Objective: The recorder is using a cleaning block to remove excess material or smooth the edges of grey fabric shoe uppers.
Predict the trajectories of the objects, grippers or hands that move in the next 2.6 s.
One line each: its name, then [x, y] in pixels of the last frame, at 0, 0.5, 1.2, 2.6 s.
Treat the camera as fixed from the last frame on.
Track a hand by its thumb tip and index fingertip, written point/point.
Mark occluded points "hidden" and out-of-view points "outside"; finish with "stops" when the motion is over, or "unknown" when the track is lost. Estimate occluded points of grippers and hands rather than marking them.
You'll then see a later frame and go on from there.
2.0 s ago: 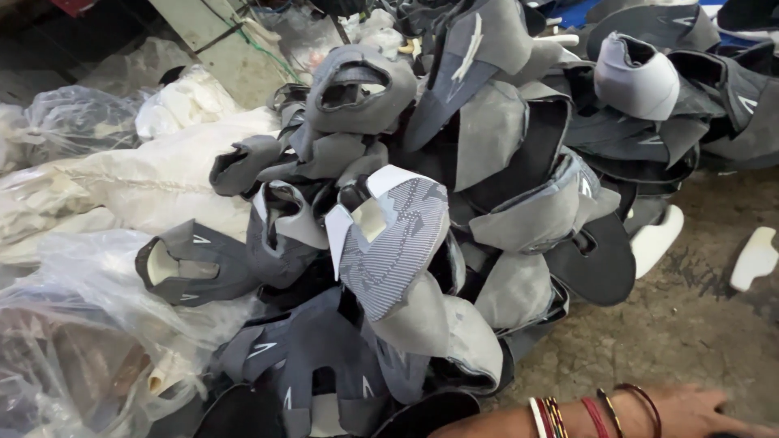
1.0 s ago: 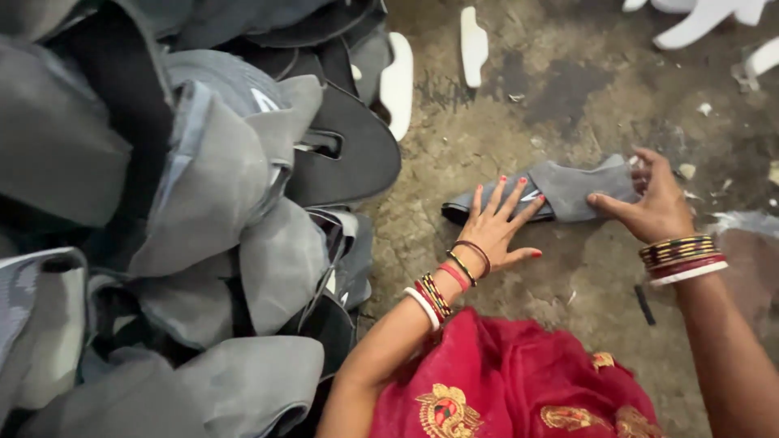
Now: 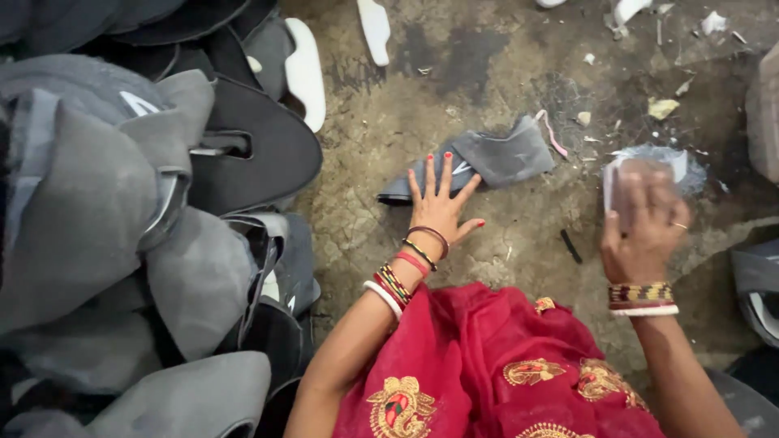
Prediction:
grey fabric shoe upper: [472, 164] [450, 166] [469, 170] [451, 170]
brown and white cleaning block: [643, 192] [517, 139] [563, 142] [487, 124]
left hand: [483, 222]/[478, 174] [478, 216]/[474, 170] [456, 192]/[463, 166] [432, 174]/[440, 153]
right hand: [604, 218]/[624, 182] [516, 184]/[510, 153] [541, 180]/[536, 139] [492, 182]/[465, 151]

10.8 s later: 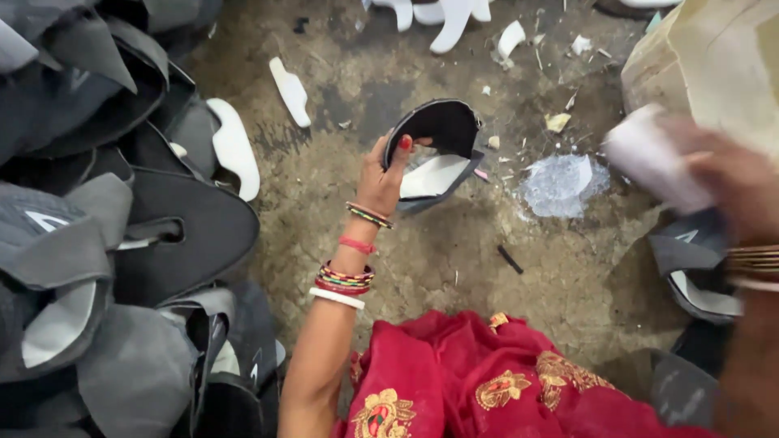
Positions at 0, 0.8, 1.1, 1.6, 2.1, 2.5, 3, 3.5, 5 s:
brown and white cleaning block: [657, 158] [447, 160] [444, 171] [420, 167] [394, 162] [415, 193] [414, 184] [436, 185] [434, 152]
grey fabric shoe upper: [436, 152] [448, 135] [434, 152] [435, 167] [384, 159] [411, 163] [423, 156] [426, 156] [442, 119]
left hand: [407, 138]/[419, 134] [423, 144]/[427, 135] [408, 165]/[405, 153] [400, 204]/[415, 178] [363, 193]/[360, 180] [371, 185]/[352, 170] [382, 193]/[368, 169] [382, 188]/[371, 170] [436, 101]/[424, 81]
right hand: [719, 174]/[700, 143] [448, 199]/[435, 166] [437, 193]/[420, 163] [443, 190]/[438, 165] [397, 189]/[373, 162] [425, 226]/[394, 196] [418, 215]/[399, 185] [436, 217]/[409, 190] [416, 178]/[407, 159]

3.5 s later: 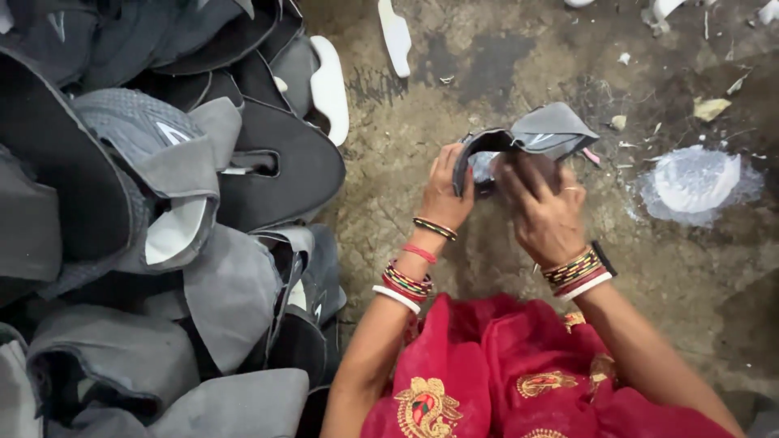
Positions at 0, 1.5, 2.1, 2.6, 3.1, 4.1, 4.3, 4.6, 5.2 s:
brown and white cleaning block: [526, 174] [530, 137] [520, 162] [519, 156] [667, 176] [518, 107] [516, 144] [517, 134] [519, 172]
grey fabric shoe upper: [523, 140] [550, 102] [544, 113] [525, 125] [472, 173] [470, 189] [461, 189] [466, 178] [454, 175]
left hand: [466, 164]/[460, 143] [550, 81]/[541, 56] [534, 108]/[528, 74] [503, 141]/[493, 103] [436, 179]/[428, 164] [450, 208]/[466, 169] [444, 206]/[466, 173] [465, 226]/[475, 195] [465, 218]/[474, 189]
right hand: [516, 207]/[496, 174] [501, 161]/[497, 139] [503, 213]/[482, 174] [504, 184]/[489, 159] [709, 194]/[672, 138] [560, 113]/[516, 95] [559, 139]/[513, 124] [552, 137]/[522, 124] [501, 204]/[498, 172]

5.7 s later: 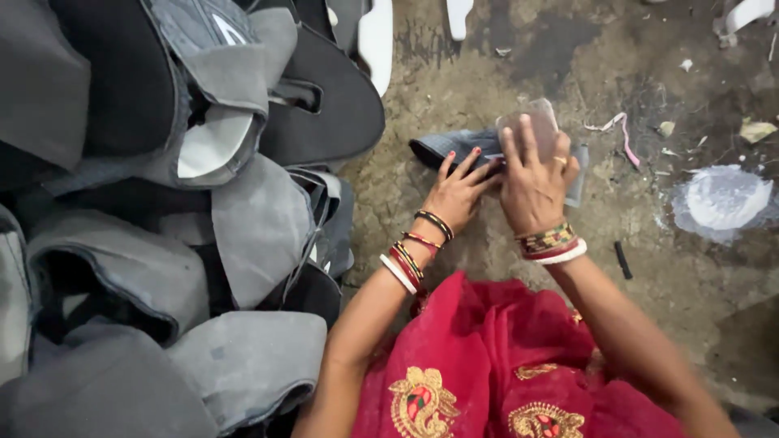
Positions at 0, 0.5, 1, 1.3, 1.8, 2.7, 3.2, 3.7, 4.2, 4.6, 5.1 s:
brown and white cleaning block: [529, 136] [560, 185] [720, 168] [606, 162] [706, 134] [509, 138] [533, 107] [738, 191] [765, 249] outside outside
grey fabric shoe upper: [489, 152] [497, 154] [512, 154] [506, 148] [514, 144] [479, 176] [494, 162] [550, 125] [577, 68] hidden hidden
grey shoe upper with black lining: [319, 102] [319, 102] [319, 102] [319, 102] [319, 102] [319, 102] [319, 102] [319, 102] [319, 102] [325, 89] [265, 16]
left hand: [479, 196]/[503, 172] [484, 184]/[499, 171] [499, 163]/[501, 158] [500, 170]/[505, 158] [488, 146]/[491, 141] [461, 167]/[471, 154] [470, 178]/[476, 154] [565, 122]/[536, 100] [607, 100]/[627, 48] outside outside
right hand: [511, 170]/[509, 130] [547, 219]/[550, 188] [675, 192]/[723, 160] [580, 197]/[583, 169] [666, 157]/[709, 115] [513, 182]/[491, 154] [525, 152]/[512, 121] [687, 203]/[720, 178] [694, 237]/[737, 215] [697, 228]/[731, 206] [654, 217]/[665, 187]

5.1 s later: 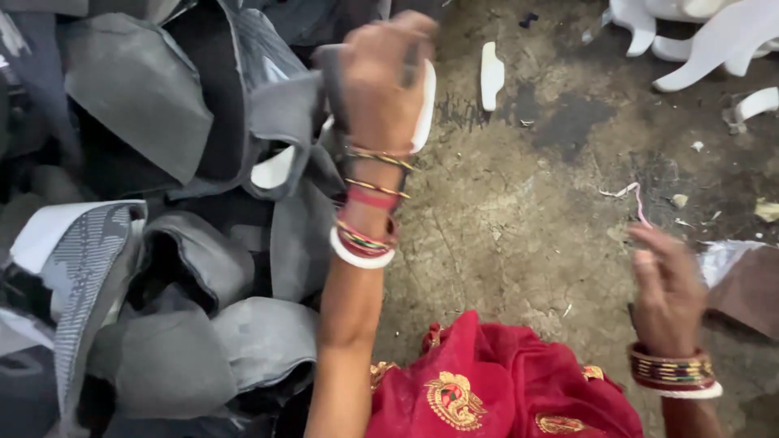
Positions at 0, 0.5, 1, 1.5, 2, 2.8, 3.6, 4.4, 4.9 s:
brown and white cleaning block: [745, 292] [745, 292] [745, 292] [745, 292] [745, 292] [762, 257] [574, 203] [584, 188] [530, 171]
grey shoe upper with black lining: [347, 85] [689, 170] [709, 201] [643, 216] [594, 202] [585, 188] [579, 189] [539, 187] [528, 174]
blue-grey shoe upper with white logo: hidden [466, 172] [476, 145] [489, 132] stops
blue-grey shoe upper with white logo: hidden [471, 98] [452, 85] [462, 74] stops
left hand: [418, 47]/[417, 31] [577, 209]/[570, 164] [498, 185]/[517, 157] [574, 201]/[565, 164] [550, 194]/[537, 203] [564, 161]/[571, 165] [554, 200]/[571, 170] [502, 200]/[488, 176] [497, 201]/[497, 183]
right hand: [645, 250]/[653, 226] [666, 223]/[658, 190] [696, 263]/[687, 226] [712, 235]/[743, 198] [581, 248]/[596, 218] [704, 272]/[749, 251] [545, 225]/[544, 199] [555, 220]/[546, 188] [524, 220]/[515, 190]

